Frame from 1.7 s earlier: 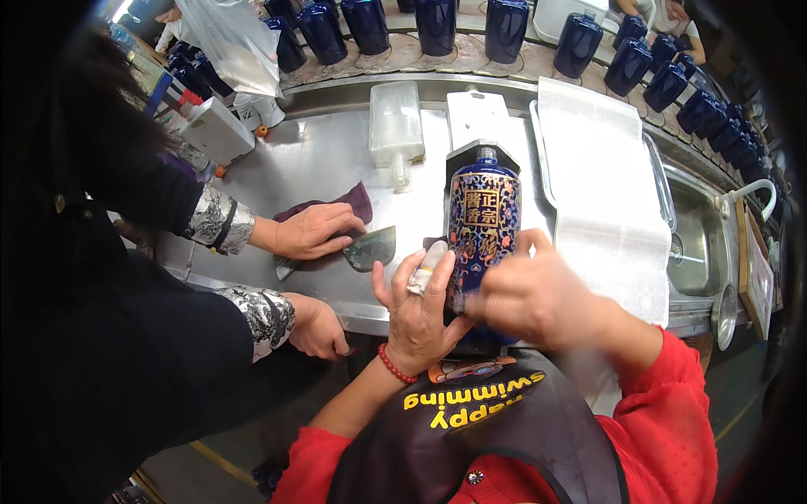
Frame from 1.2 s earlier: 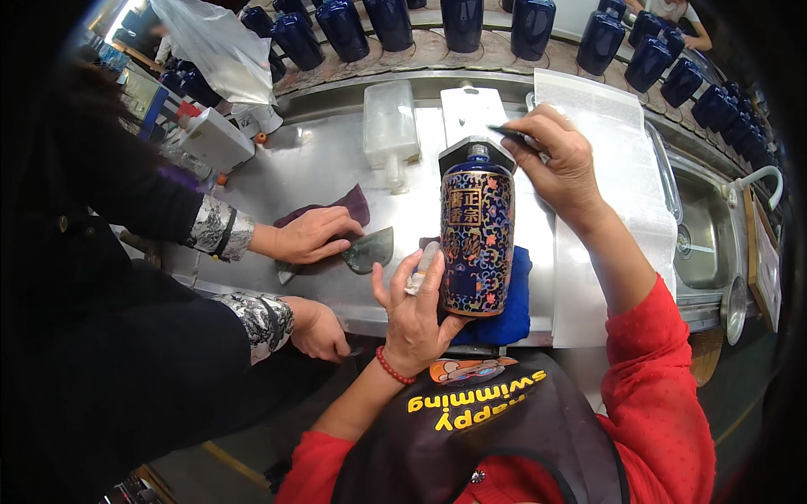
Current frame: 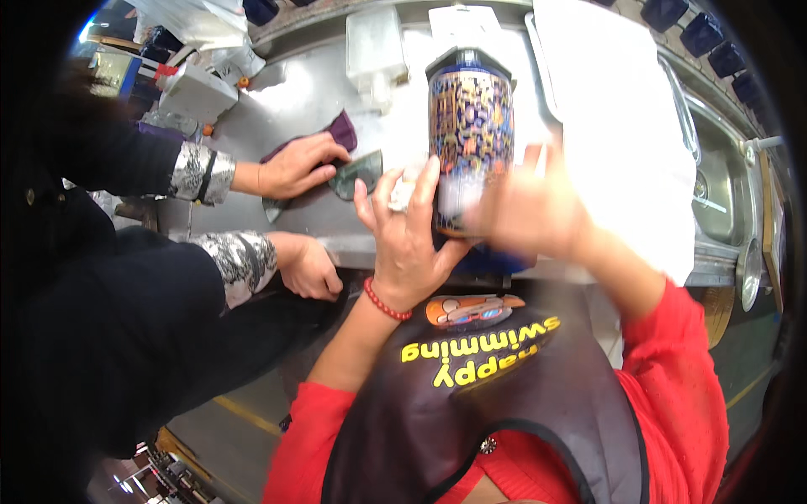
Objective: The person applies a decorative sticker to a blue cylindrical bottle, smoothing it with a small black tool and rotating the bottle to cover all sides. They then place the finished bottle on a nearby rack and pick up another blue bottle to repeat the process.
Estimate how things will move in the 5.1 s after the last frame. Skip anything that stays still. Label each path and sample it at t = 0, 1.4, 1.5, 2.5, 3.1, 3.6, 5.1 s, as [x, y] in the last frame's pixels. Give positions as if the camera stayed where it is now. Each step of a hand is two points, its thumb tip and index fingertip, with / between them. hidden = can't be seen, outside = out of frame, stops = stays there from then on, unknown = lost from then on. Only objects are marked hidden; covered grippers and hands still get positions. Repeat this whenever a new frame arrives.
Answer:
small black scraper: [474, 214] [533, 109] [539, 115] [509, 137] [531, 151] [550, 163] [538, 88]
left hand: [482, 240]/[430, 163] [489, 255]/[444, 135] [491, 254]/[450, 129] [489, 249]/[453, 155] [476, 235]/[431, 158] [491, 258]/[477, 159] [482, 232]/[452, 123]
right hand: [494, 205]/[494, 199] [523, 105]/[524, 98] [529, 110]/[531, 103] [513, 155]/[514, 130] [512, 265]/[503, 254] [542, 176]/[548, 160] [528, 84]/[527, 79]

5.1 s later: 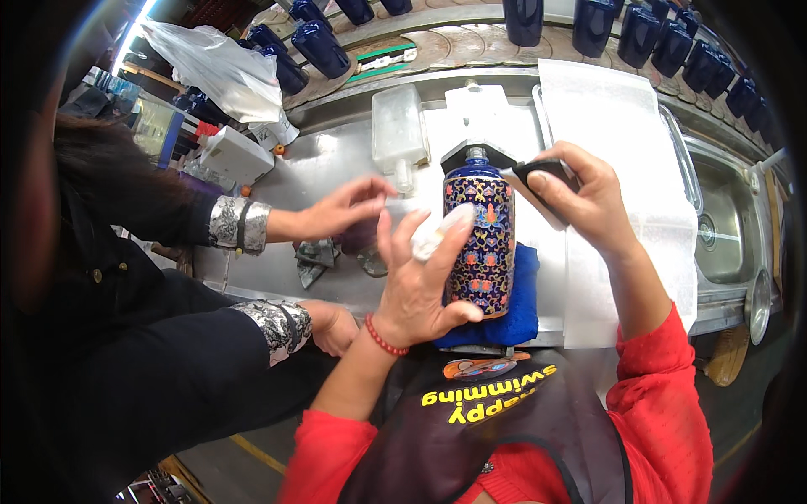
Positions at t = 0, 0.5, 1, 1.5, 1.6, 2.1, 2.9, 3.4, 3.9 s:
small black scraper: [540, 181] [551, 197] [496, 250] [518, 289] [528, 275] [517, 307] [498, 353] [528, 232] [530, 248]
left hand: [487, 316]/[464, 220] [494, 248]/[472, 177] [490, 333]/[446, 264] [485, 316]/[448, 255] [484, 317]/[446, 255] [484, 316]/[444, 254] [484, 316]/[438, 248] [483, 312]/[464, 264] [481, 331]/[481, 303]
right hand: [530, 179]/[530, 172] [544, 200]/[542, 193] [509, 270]/[498, 258] [524, 300]/[524, 285] [530, 290]/[532, 274] unknown

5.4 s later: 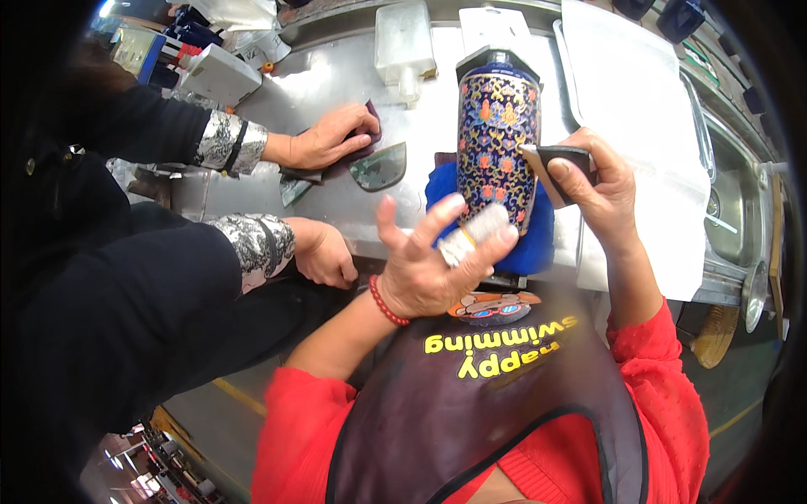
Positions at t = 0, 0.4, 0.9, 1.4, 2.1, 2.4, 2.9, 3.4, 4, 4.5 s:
small black scraper: [559, 166] [520, 187] [572, 149] hidden hidden hidden hidden hidden hidden hidden
left hand: [498, 272]/[504, 232] [478, 242]/[451, 181] [513, 248]/[492, 165] [499, 256]/[478, 166] [492, 249]/[471, 168] [495, 246]/[474, 167] [494, 244]/[472, 165] [495, 245]/[476, 169] [500, 245]/[479, 168] [493, 241]/[470, 159]
right hand: [549, 163]/[552, 158] [515, 185]/[511, 161] [561, 144]/[560, 136] [564, 146]/[550, 103] [515, 163]/[544, 92] unknown

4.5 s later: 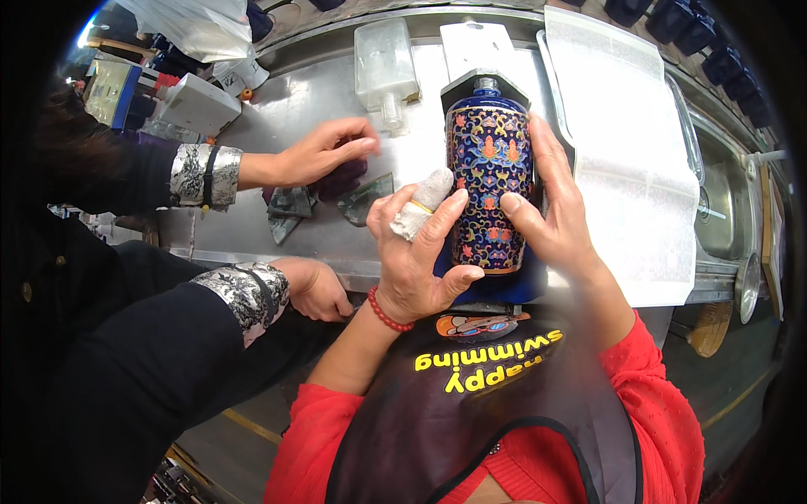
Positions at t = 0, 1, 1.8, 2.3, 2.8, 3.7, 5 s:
left hand: [488, 276]/[460, 193] [490, 266]/[486, 200] [491, 264]/[485, 194] [493, 262]/[482, 191] [490, 266]/[481, 185] [488, 268]/[487, 205] [492, 267]/[484, 190]

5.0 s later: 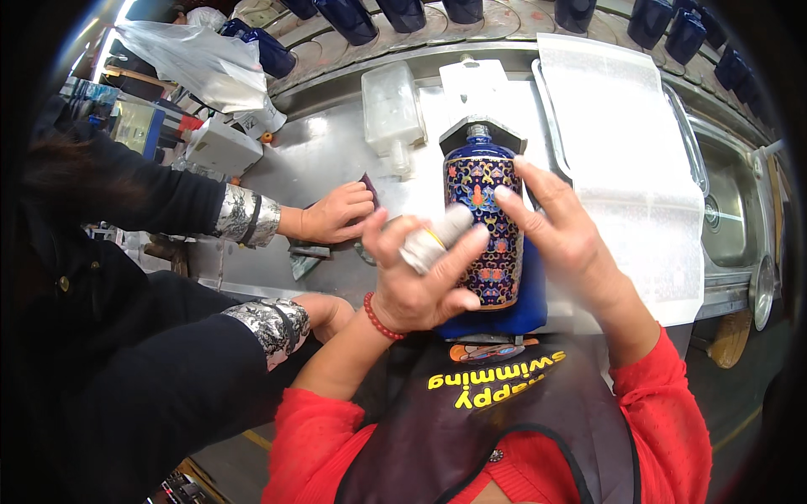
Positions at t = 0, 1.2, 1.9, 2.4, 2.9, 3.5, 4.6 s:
left hand: [484, 304]/[477, 234] [501, 286]/[505, 224] [509, 289]/[512, 230] [508, 287]/[512, 230] [508, 285]/[513, 230] [506, 283]/[511, 229] [502, 291]/[504, 241]
right hand: [532, 219]/[500, 182] [525, 153]/[523, 131] [528, 200]/[499, 171] [530, 204]/[500, 173] [535, 202]/[505, 172] [534, 200]/[501, 168] [542, 213]/[515, 183]

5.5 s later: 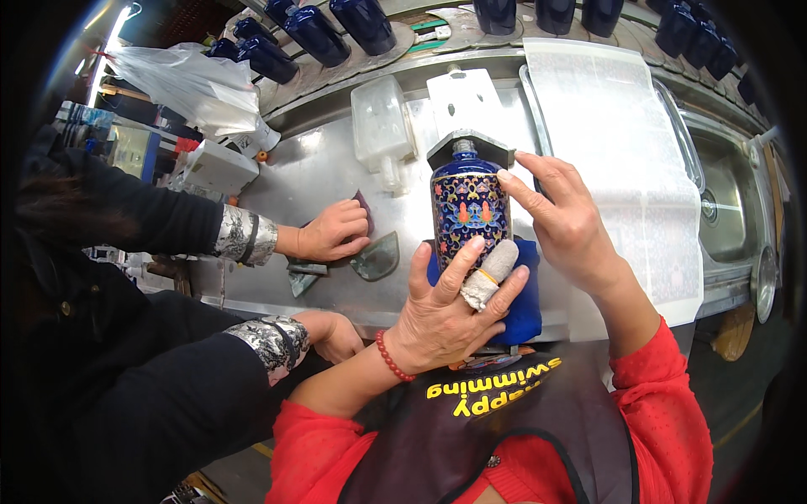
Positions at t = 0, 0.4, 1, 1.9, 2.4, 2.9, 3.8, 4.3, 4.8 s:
small black scraper: hidden hidden hidden [519, 168] [552, 188] [555, 189] [452, 302] [525, 266] [523, 225]
left hand: [508, 318]/[517, 271] [497, 336]/[486, 265] [471, 178]/[456, 167] [477, 281]/[478, 222] [493, 274]/[503, 223] [485, 242]/[494, 192] [485, 318]/[438, 256] [482, 324]/[462, 280] [471, 325]/[458, 284]
right hand: [541, 210]/[503, 175] [488, 175]/[486, 154] [488, 178]/[485, 162] [511, 167]/[507, 147] [540, 178]/[543, 161] [547, 183]/[550, 168] [480, 315]/[457, 315] [517, 272]/[518, 259] [518, 237]/[517, 219]

